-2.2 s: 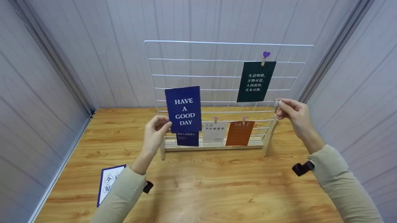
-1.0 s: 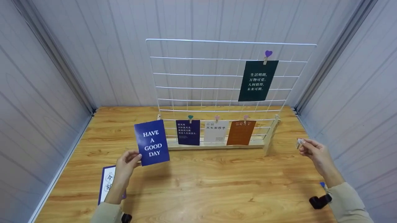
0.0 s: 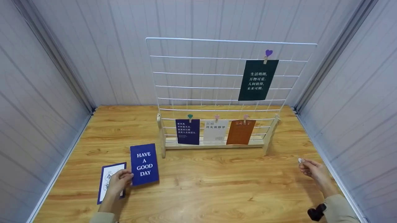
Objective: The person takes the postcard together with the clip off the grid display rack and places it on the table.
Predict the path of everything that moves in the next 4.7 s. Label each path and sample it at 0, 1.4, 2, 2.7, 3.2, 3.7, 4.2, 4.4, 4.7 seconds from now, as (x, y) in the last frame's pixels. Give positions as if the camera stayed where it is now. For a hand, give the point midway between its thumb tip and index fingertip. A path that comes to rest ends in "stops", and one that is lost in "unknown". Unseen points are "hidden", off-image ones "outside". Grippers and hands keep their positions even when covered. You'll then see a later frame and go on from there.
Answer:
blue "HAVE A GOOD DAY" postcard: (145, 164) (141, 177) (143, 178) (143, 174) stops
white heart clip: (300, 161) (312, 181) (314, 184) stops
left hand: (132, 172) (125, 184) (125, 184) (135, 164) (157, 146) (180, 134) (196, 125) (201, 121) (210, 114)
right hand: (300, 159) (312, 181) (313, 185) (314, 168) (310, 143) (297, 128) (289, 113) (288, 107) (284, 99)

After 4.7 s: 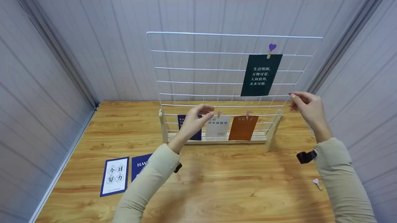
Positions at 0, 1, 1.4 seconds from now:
left hand: (212, 110) (233, 96) (237, 90)
right hand: (288, 94) (283, 73) (281, 64)

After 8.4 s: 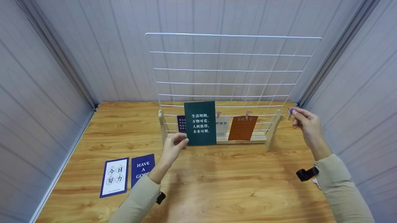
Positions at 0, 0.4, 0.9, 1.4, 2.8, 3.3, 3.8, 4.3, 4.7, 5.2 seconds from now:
dark green postcard: (200, 123) (195, 134) (188, 146) (183, 157) (173, 173) stops
purple heart clip: (291, 113) (292, 122) (290, 136) (291, 149) (309, 170) (308, 179) (306, 180) stops
left hand: (186, 138) (181, 148) (175, 159) (169, 170) (160, 184) (159, 185) (157, 179) (156, 169) (158, 160) (163, 157)
right hand: (290, 109) (290, 119) (289, 132) (291, 146) (306, 167) (305, 177) (305, 178) (306, 176) (303, 165) (290, 157)

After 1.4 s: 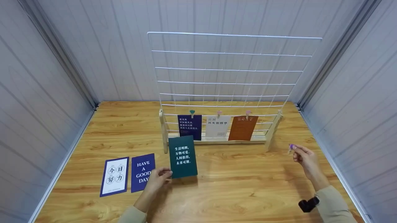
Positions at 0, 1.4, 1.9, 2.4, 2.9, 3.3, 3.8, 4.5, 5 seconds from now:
dark green postcard: (183, 157) (174, 172) stops
purple heart clip: (291, 148) (309, 170) (307, 179) (305, 180) stops
left hand: (169, 170) (160, 183) (159, 184) (157, 179) (156, 169) (158, 159) (164, 156) (171, 152) (173, 149)
right hand: (291, 145) (305, 167) (305, 177) (304, 178) (306, 176) (303, 165) (290, 157) (270, 151) (262, 149)

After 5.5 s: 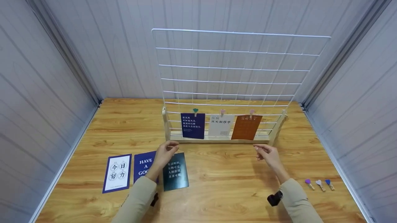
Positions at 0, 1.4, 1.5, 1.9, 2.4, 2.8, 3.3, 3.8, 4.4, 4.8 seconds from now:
left hand: (176, 144) (179, 129) (179, 129) stops
right hand: (252, 145) (222, 132) (220, 131) (213, 124) (207, 118) (202, 115) (196, 109) stops

